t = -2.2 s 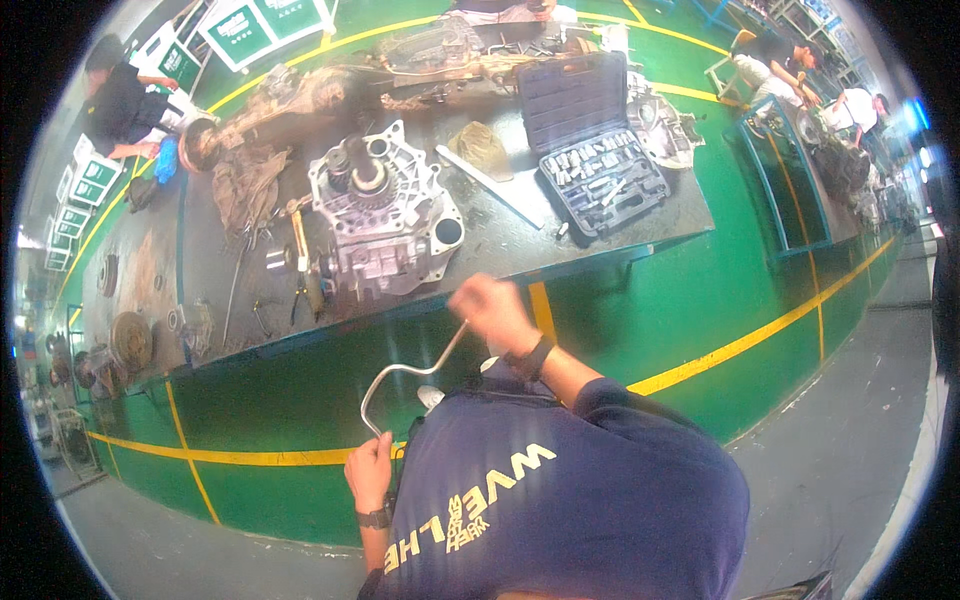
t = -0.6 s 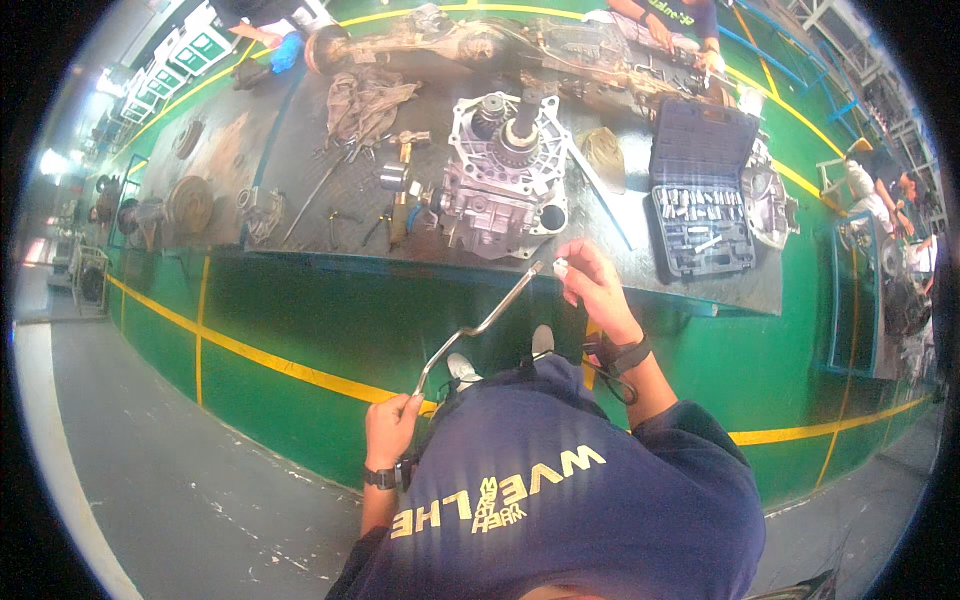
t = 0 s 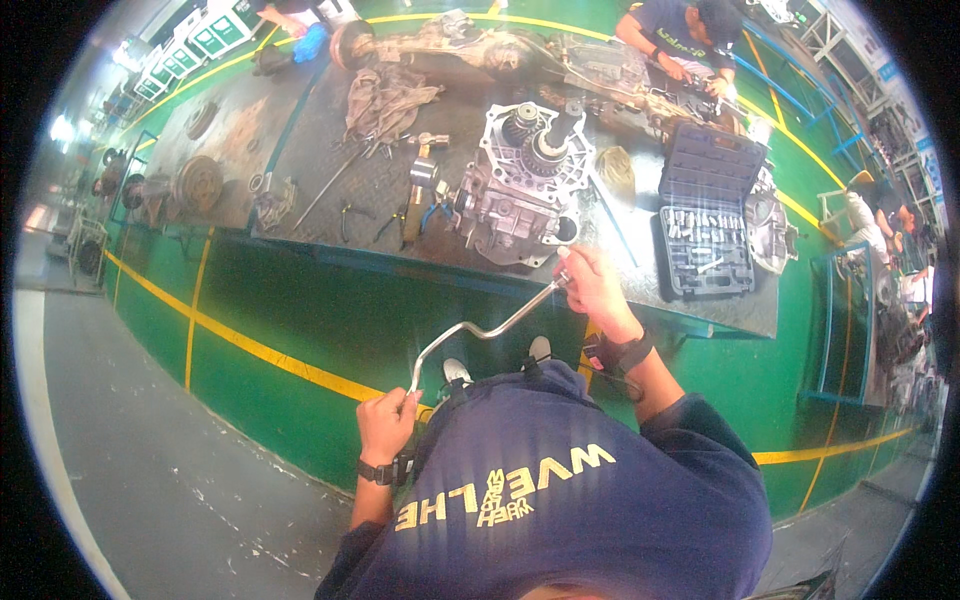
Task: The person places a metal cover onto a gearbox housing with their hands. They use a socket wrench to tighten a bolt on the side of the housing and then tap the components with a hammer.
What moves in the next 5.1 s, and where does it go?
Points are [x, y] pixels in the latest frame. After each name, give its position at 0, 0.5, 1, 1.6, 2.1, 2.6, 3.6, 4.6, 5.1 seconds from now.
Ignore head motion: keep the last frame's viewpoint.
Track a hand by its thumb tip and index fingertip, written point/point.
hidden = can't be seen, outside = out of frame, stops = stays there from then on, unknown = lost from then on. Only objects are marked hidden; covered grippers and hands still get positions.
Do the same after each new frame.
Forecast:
chrome speed handle wrench: [468, 325] [450, 316] [467, 318] [453, 330] [464, 331] [494, 346] [433, 350] [447, 347] [429, 339]
small chrome socket: [566, 276] hidden hidden [467, 216] [472, 216] [472, 218] stops
left hand: [419, 395]/[403, 411] [411, 383]/[400, 399] [418, 378]/[417, 396] [403, 381]/[407, 401] [417, 380]/[419, 399] [448, 382]/[445, 402] [428, 400]/[427, 404] [411, 405]/[409, 399] [416, 402]/[401, 402]
right hand: [564, 254]/[559, 276] [547, 252]/[543, 263] [455, 304]/[455, 314] [434, 318]/[437, 325] [444, 314]/[446, 323] [473, 324]/[477, 327] [404, 324]/[433, 336] [421, 323]/[445, 333] [396, 318]/[431, 330]

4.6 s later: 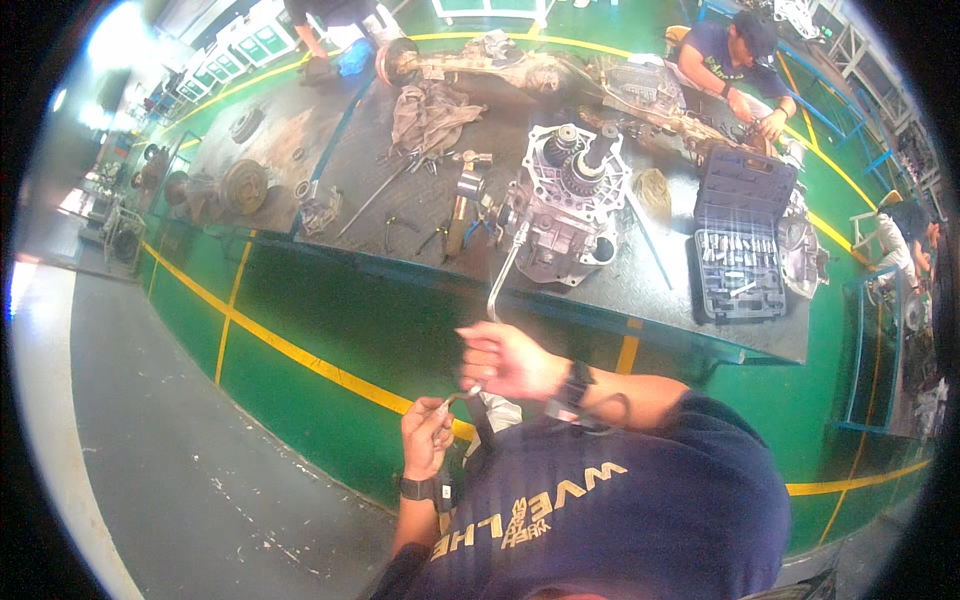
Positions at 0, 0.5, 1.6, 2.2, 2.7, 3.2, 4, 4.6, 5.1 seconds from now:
chrome speed handle wrench: [486, 357] [469, 348] [529, 380] [532, 385] [548, 380] [510, 371] [500, 360] [490, 364] [500, 365]
small chrome socket: [522, 234] [521, 234] [569, 271] [563, 270] [559, 270] [554, 272] [559, 265] stops
left hand: [446, 411]/[444, 406] [451, 409]/[436, 408] [489, 416]/[496, 422] [496, 419]/[503, 426] [489, 407]/[499, 414] [480, 406]/[485, 410] [491, 414]/[499, 419] [473, 415]/[478, 414] [475, 408]/[482, 409]
right hand: [462, 331]/[485, 342] [439, 325]/[472, 339] [518, 352]/[543, 371] [521, 358]/[546, 376] [529, 361]/[545, 370] [497, 351]/[511, 361] [484, 344]/[499, 349] [479, 342]/[500, 356] [487, 343]/[508, 354]

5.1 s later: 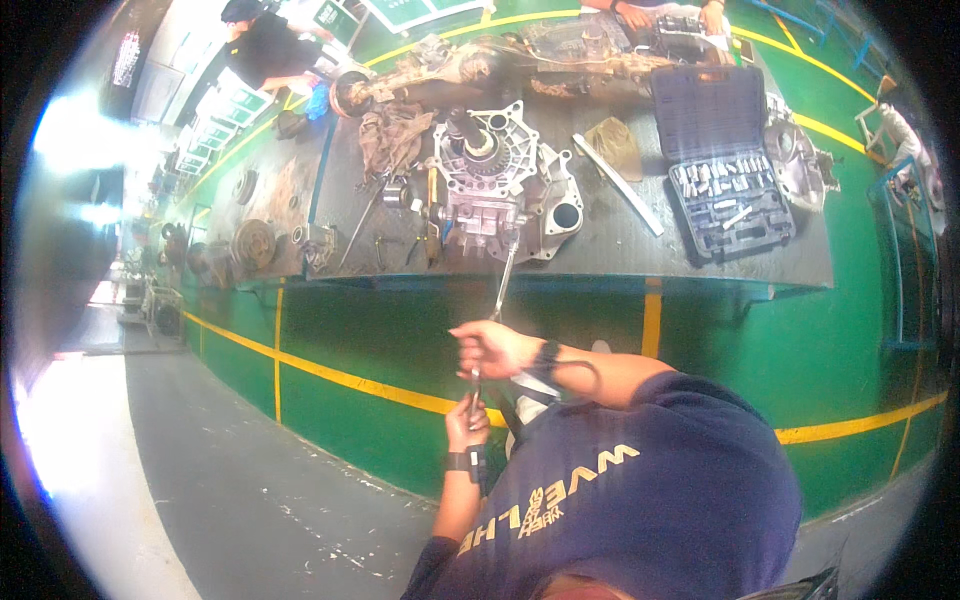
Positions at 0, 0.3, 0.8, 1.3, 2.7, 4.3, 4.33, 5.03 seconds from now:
chrome speed handle wrench: [482, 348] [487, 338] [471, 339] [464, 344] [542, 349] [525, 338] [525, 337] [593, 310]
small chrome socket: [513, 243] [529, 236] [522, 237] [517, 241] [521, 242] [520, 241] [520, 240] [577, 232]
aluminium gearbox housing with gears: [498, 186] [498, 186] [498, 186] [498, 186] [498, 186] [498, 186] [498, 186] [513, 161]
left hand: [471, 392]/[477, 392] [482, 397]/[488, 398] [482, 396]/[491, 397] [479, 397]/[487, 397] [489, 399]/[498, 403] [502, 384]/[511, 405] [501, 384]/[510, 404] [473, 81]/[476, 90]
right hand: [458, 330]/[479, 337] [464, 330]/[479, 332] [454, 326]/[470, 332] [448, 327]/[464, 333] [513, 337]/[524, 339] [510, 321]/[511, 324] [509, 320]/[509, 323] [568, 317]/[576, 333]

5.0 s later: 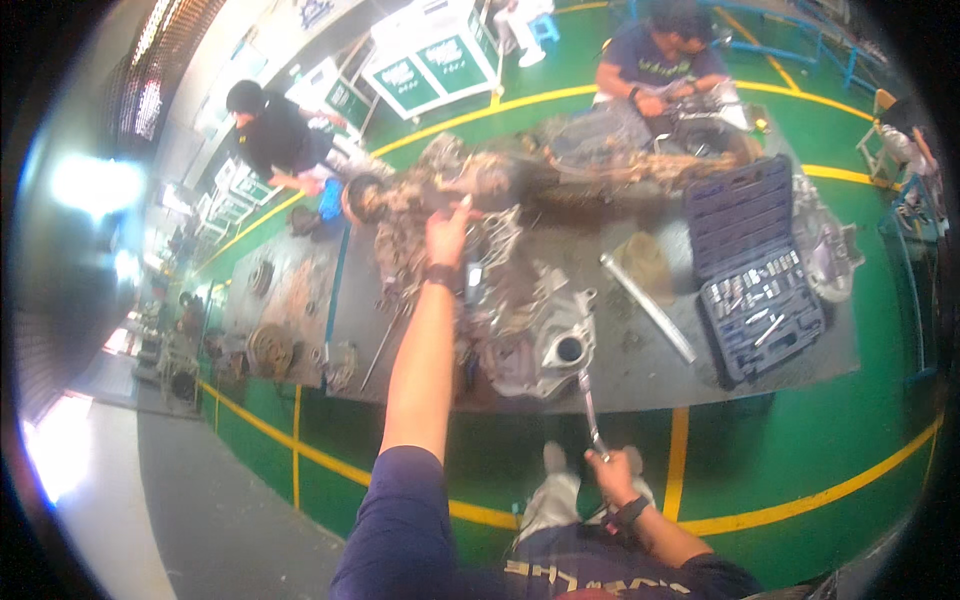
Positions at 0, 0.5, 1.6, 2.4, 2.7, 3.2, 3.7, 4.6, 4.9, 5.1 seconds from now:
chrome speed handle wrench: [605, 462] [576, 433] [470, 454] [445, 443] [462, 454] [417, 439] [413, 458] [454, 463] [423, 471] [415, 462]
small chrome socket: [583, 381] [585, 323] [479, 327] [461, 345] [474, 338] [484, 333] [481, 351] [482, 347] [453, 334] [382, 324]
aluminium gearbox housing with gears: [510, 307] [499, 316] [487, 314] stops
left hand: [459, 224]/[464, 233] [465, 208]/[466, 216] [410, 514]/[431, 511] [406, 490]/[422, 493] [418, 498]/[432, 504] [435, 506]/[446, 516] [406, 508]/[397, 519] [434, 525]/[436, 537] [395, 534]/[403, 548] [373, 519]/[389, 532]
right hand: [578, 473]/[587, 487] [576, 423]/[575, 455] [460, 415]/[482, 444] [432, 414]/[447, 429] [459, 433]/[473, 437] [411, 405]/[424, 433] [390, 419]/[417, 442] [432, 447]/[457, 457] [405, 452]/[430, 462] [398, 430]/[415, 457]

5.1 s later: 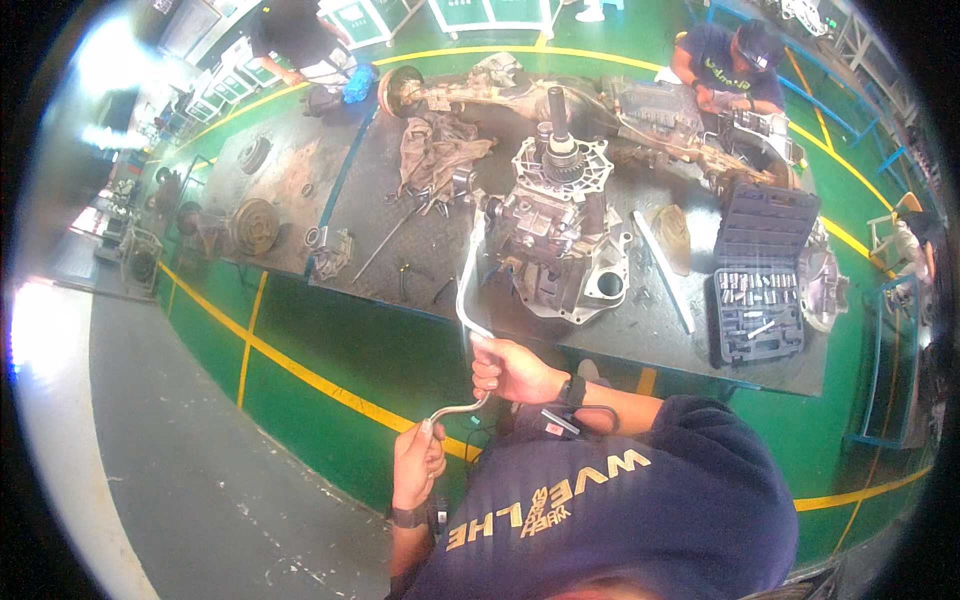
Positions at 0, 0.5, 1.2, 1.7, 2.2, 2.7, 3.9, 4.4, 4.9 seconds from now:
chrome speed handle wrench: [487, 367] [501, 337] [461, 318] [473, 325] [473, 330] [463, 363] [482, 343] stops
small chrome socket: [480, 217] [502, 211] [502, 206] [500, 210] [497, 216] [479, 251] [496, 251] stops
left hand: [428, 425]/[442, 438] [436, 386]/[453, 403] [403, 357]/[418, 373] [402, 358]/[414, 369] [423, 371]/[422, 366] [401, 398]/[414, 405] [426, 379]/[438, 389] [425, 375]/[437, 386] [391, 354]/[412, 359]
right hand: [478, 333]/[492, 363] [499, 295]/[505, 330] [454, 283]/[469, 306] [461, 296]/[477, 317] [461, 295]/[482, 316] [465, 317]/[465, 351] [486, 303]/[479, 329] [477, 305]/[474, 326] [462, 329]/[461, 343]

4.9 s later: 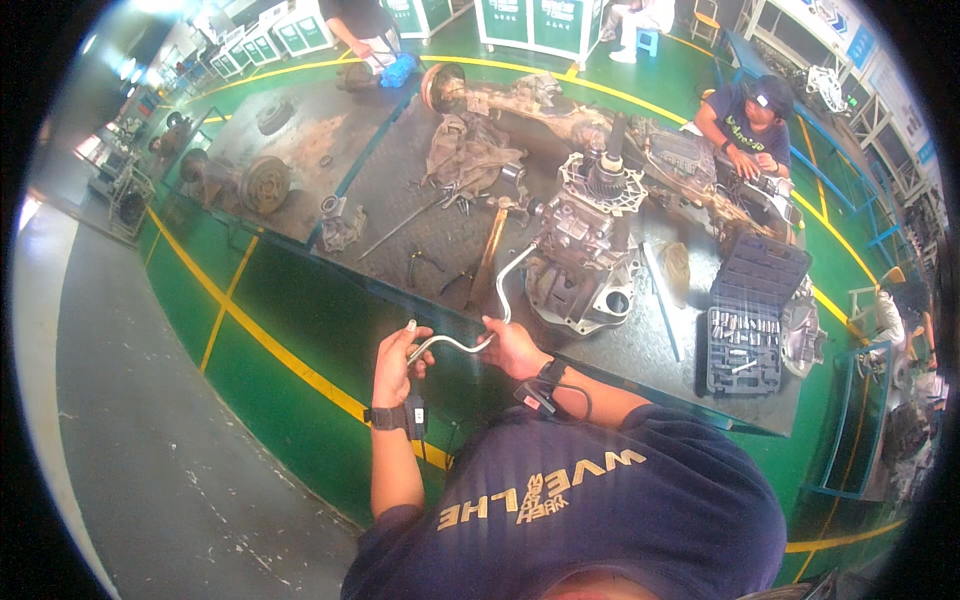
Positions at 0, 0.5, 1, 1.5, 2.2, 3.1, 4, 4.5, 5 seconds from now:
chrome speed handle wrench: [499, 330] [508, 336] [515, 333] [459, 310] [441, 299] [504, 337] [508, 316] [477, 303] [514, 330]
left hand: [411, 327]/[429, 336] [401, 347]/[415, 343] [391, 342]/[403, 334] [424, 358]/[438, 355] [413, 355]/[426, 358] [405, 347]/[428, 355] [401, 337]/[422, 349] [395, 347]/[419, 360] [408, 338]/[434, 353]
right hand: [482, 317]/[477, 330] [494, 306]/[488, 322] [501, 305]/[498, 319] [465, 279]/[457, 299] [445, 273]/[439, 290] [493, 309]/[509, 323] [500, 288]/[519, 304] [484, 259]/[495, 281] [509, 297]/[528, 318]

